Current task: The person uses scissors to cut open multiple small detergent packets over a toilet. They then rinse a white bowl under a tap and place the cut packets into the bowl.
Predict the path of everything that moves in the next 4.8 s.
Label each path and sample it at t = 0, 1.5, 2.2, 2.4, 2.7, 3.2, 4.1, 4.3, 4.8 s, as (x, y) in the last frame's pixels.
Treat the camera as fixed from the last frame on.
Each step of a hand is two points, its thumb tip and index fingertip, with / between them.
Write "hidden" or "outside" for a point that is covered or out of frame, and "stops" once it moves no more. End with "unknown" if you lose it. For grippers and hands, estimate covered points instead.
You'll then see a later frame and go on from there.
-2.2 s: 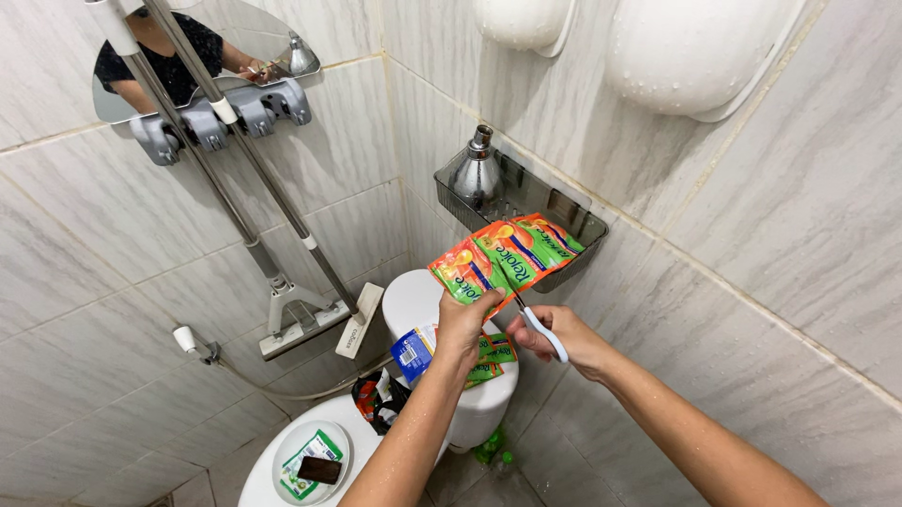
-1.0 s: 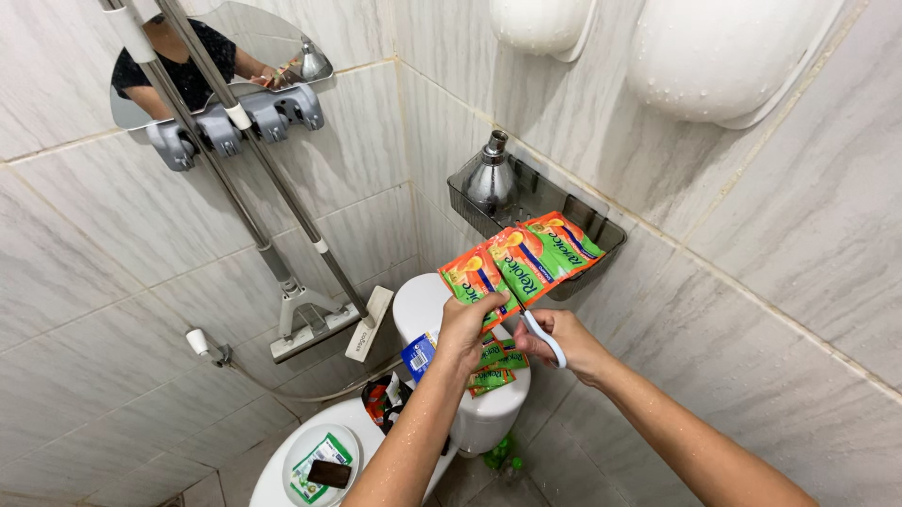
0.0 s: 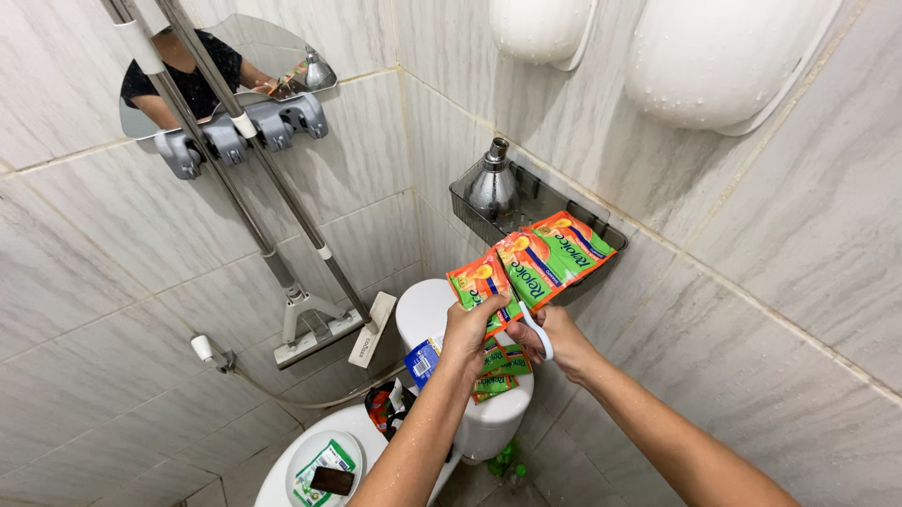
scissors with pale blue handles: (526, 311) (598, 336) (554, 199) (430, 265) (428, 284) (460, 332) (468, 319) stops
joined pair of orange-green Rejoice sachets: (552, 258) (557, 253) (501, 198) (399, 310) (461, 346) (450, 317) stops
bunch of orange-green Rejoice sachets: (481, 287) (505, 269) (372, 339) (350, 362) (342, 402) (382, 401) (423, 373) (419, 374) (452, 372)
small pile of Rejoice sachets: (502, 369) (502, 369) (502, 369) (502, 369) (502, 369) (502, 369) (502, 369) (484, 364) (490, 362)
left hand: (504, 298)/(502, 291) (529, 272)/(524, 257) (387, 334)/(389, 328) (364, 359)/(366, 352) (355, 395)/(360, 394) (388, 396)/(394, 394) (413, 370)/(427, 368) (402, 364)/(424, 362) (444, 355)/(451, 354)
right hand: (513, 327)/(518, 331) (567, 320)/(588, 304) (538, 219)/(551, 202) (437, 281)/(440, 259) (451, 300)/(443, 285) (459, 355)/(479, 326) (491, 359)/(503, 345) (492, 351)/(494, 340) (453, 353)/(451, 343)

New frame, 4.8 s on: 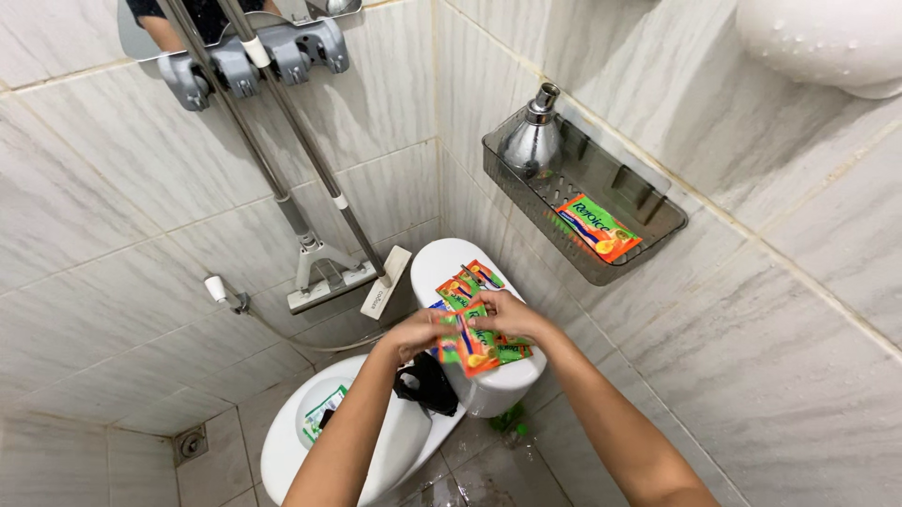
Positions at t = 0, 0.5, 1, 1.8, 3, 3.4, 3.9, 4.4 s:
bunch of orange-green Rejoice sachets: (465, 342) (466, 317) (450, 327) (453, 340) (450, 327) (449, 330) (457, 334) (435, 336)
small pile of Rejoice sachets: (507, 346) (507, 346) (501, 332) (495, 331) stops
left hand: (458, 325)/(465, 323) (468, 318)/(464, 303) (454, 328)/(449, 319) (443, 332)/(455, 334) (449, 332)/(448, 320) (449, 338)/(456, 329) (447, 324)/(461, 331) (436, 332)/(443, 332)
right hand: (468, 323)/(466, 312) (504, 286)/(505, 287) (522, 335)/(524, 308) (477, 358)/(467, 346) (470, 320)/(471, 317) (474, 317)/(469, 315) (478, 311)/(478, 310) (486, 332)/(515, 316)

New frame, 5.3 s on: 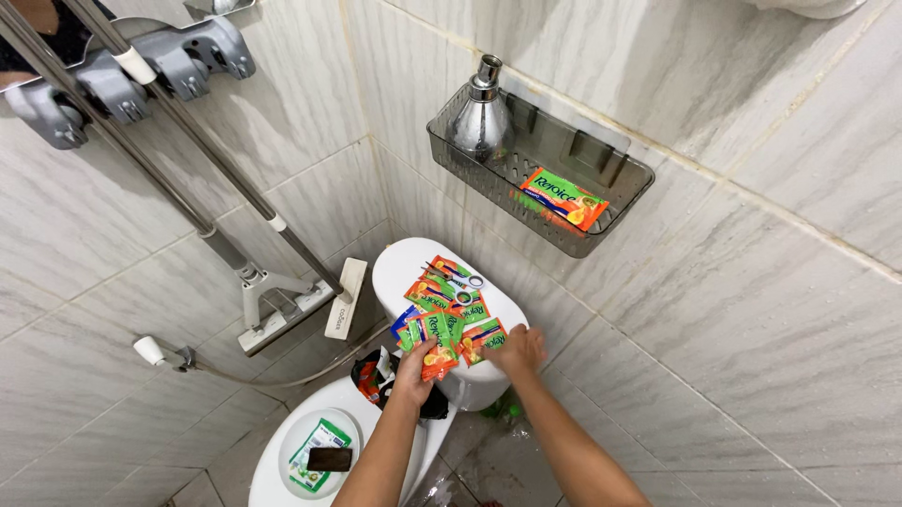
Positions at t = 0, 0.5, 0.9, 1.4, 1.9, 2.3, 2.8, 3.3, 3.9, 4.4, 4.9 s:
bunch of orange-green Rejoice sachets: (430, 342) (412, 343) (407, 355) (403, 359) (487, 356) (614, 448) outside outside outside outside outside
left hand: (434, 338)/(435, 333) (411, 336)/(418, 331) (409, 351)/(412, 344) (401, 354)/(409, 347) (472, 346)/(486, 349) (625, 444)/(635, 446) outside outside outside outside outside
right hand: (481, 352)/(520, 332) (489, 316)/(489, 307) (458, 316)/(485, 305) (484, 323)/(506, 308) (506, 349)/(524, 323) (635, 447)/(649, 424) outside outside outside outside outside

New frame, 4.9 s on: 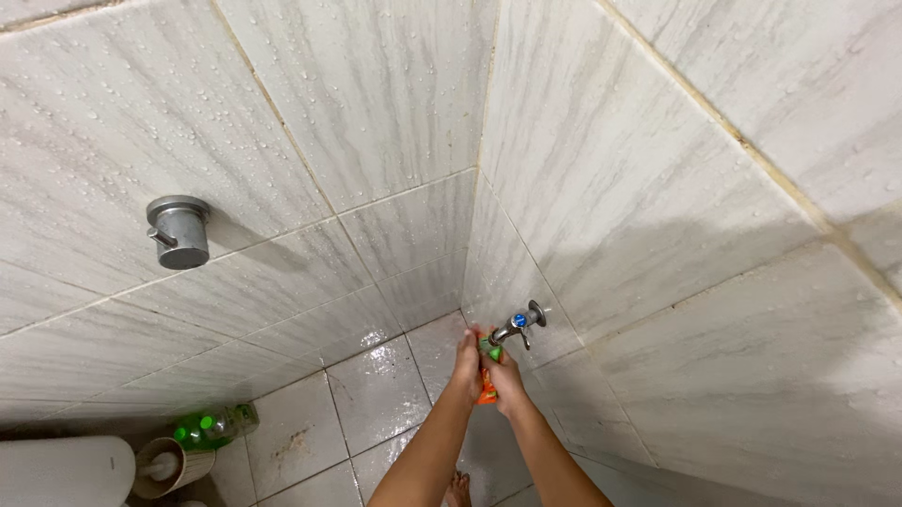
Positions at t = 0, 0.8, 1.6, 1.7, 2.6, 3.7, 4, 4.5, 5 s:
bunch of orange-green Rejoice sachets: (486, 366) (486, 357) (466, 349) (453, 350) outside outside outside outside outside
left hand: (464, 327)/(487, 329) (480, 349)/(466, 339) (461, 346)/(474, 336) (446, 350)/(460, 337) outside outside outside outside outside
right hand: (482, 349)/(477, 342) (487, 350)/(502, 320) (498, 325)/(500, 340) (491, 323)/(492, 329) outside outside outside outside outside

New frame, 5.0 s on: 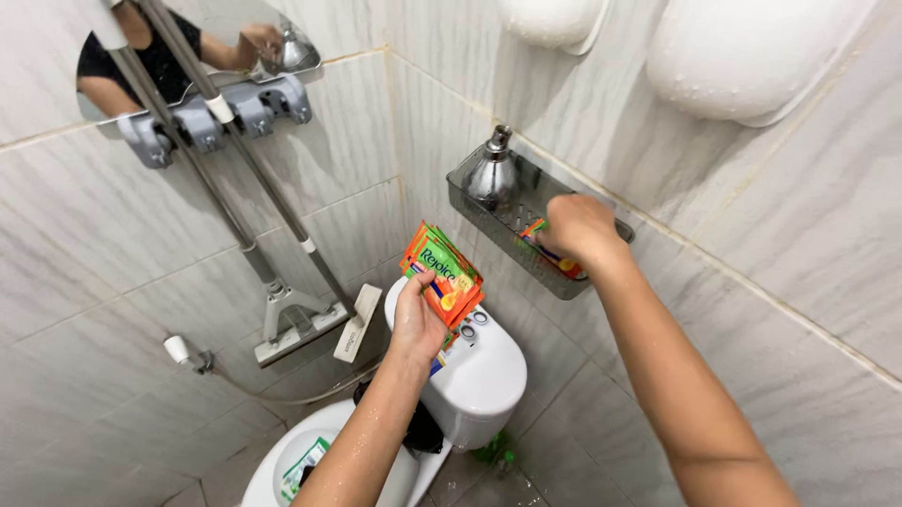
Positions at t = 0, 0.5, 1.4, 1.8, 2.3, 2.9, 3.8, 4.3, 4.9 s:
bunch of orange-green Rejoice sachets: (443, 273) (497, 238) (489, 234) (540, 197) (567, 224) (572, 230) (567, 238) stops
single orange-green Rejoice sachet: (550, 246) (554, 243) (547, 233) (558, 169) hidden hidden hidden hidden hidden
white and blue Lifebuoy pouch: (426, 359) (426, 359) (426, 359) (426, 359) (426, 359) (426, 359) (426, 359) (420, 353) (391, 332)
left hand: (433, 273)/(450, 261) (475, 236)/(495, 222) (468, 231)/(492, 216) (522, 194)/(547, 182) (543, 212)/(538, 179) (555, 228)/(548, 188) (424, 215)/(429, 212) (421, 362)/(417, 367) (368, 356)/(377, 355)
right hand: (536, 235)/(551, 227) (562, 251)/(557, 236) (566, 241)/(568, 233) (561, 172)/(565, 182) (562, 226)/(571, 204) (591, 253)/(605, 214) (460, 314)/(457, 310) (433, 351)/(441, 322) (429, 337)/(425, 302)

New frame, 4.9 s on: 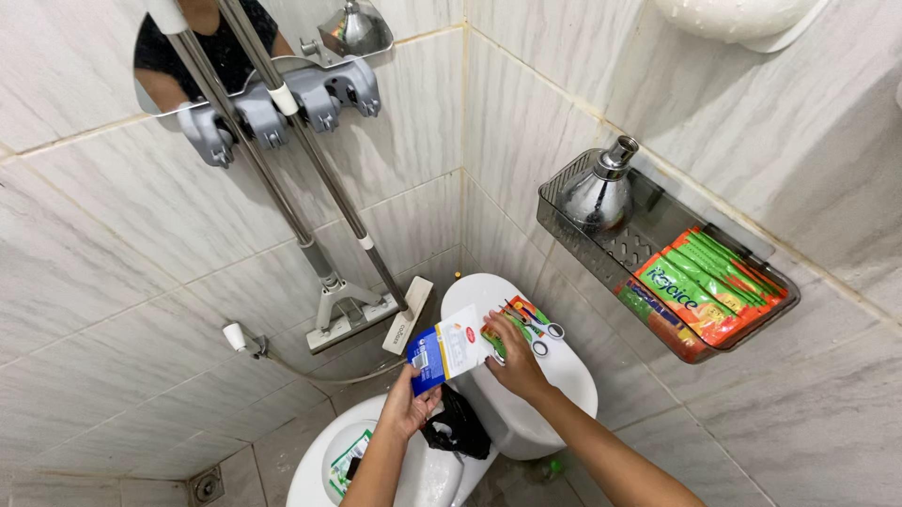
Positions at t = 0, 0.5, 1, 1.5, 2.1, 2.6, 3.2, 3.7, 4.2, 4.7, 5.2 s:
scissors with pale blue handles: (537, 332) (537, 332) (537, 332) (537, 332) (537, 332) (521, 323) (523, 360) (541, 385) (541, 385) hidden hidden
joined pair of orange-green Rejoice sachets: (514, 323) (514, 323) (514, 323) (514, 323) (514, 323) (514, 323) (514, 322) (496, 316) (489, 325) (542, 396) (615, 439)
white and blue Lifebuoy pouch: (447, 349) (488, 309) (763, 161) (653, 161) (649, 169) stops
left hand: (419, 369)/(429, 369) (428, 319)/(452, 333) (564, 258)/(558, 251) (603, 226)/(603, 198) (507, 253)/(502, 247) (494, 354)/(487, 357) (500, 341)/(490, 348) (468, 303)/(468, 301) (467, 317)/(468, 316) (518, 340)/(516, 356) (557, 377)/(536, 351)
right hand: (490, 360)/(488, 322) (515, 320)/(513, 310) (773, 191)/(782, 195) (667, 180)/(686, 181) (573, 320)/(578, 321) (520, 352)/(526, 325) (532, 376)/(534, 359) (514, 321)/(525, 310) (511, 327)/(510, 328) (540, 363)/(538, 357) (629, 413)/(627, 408)

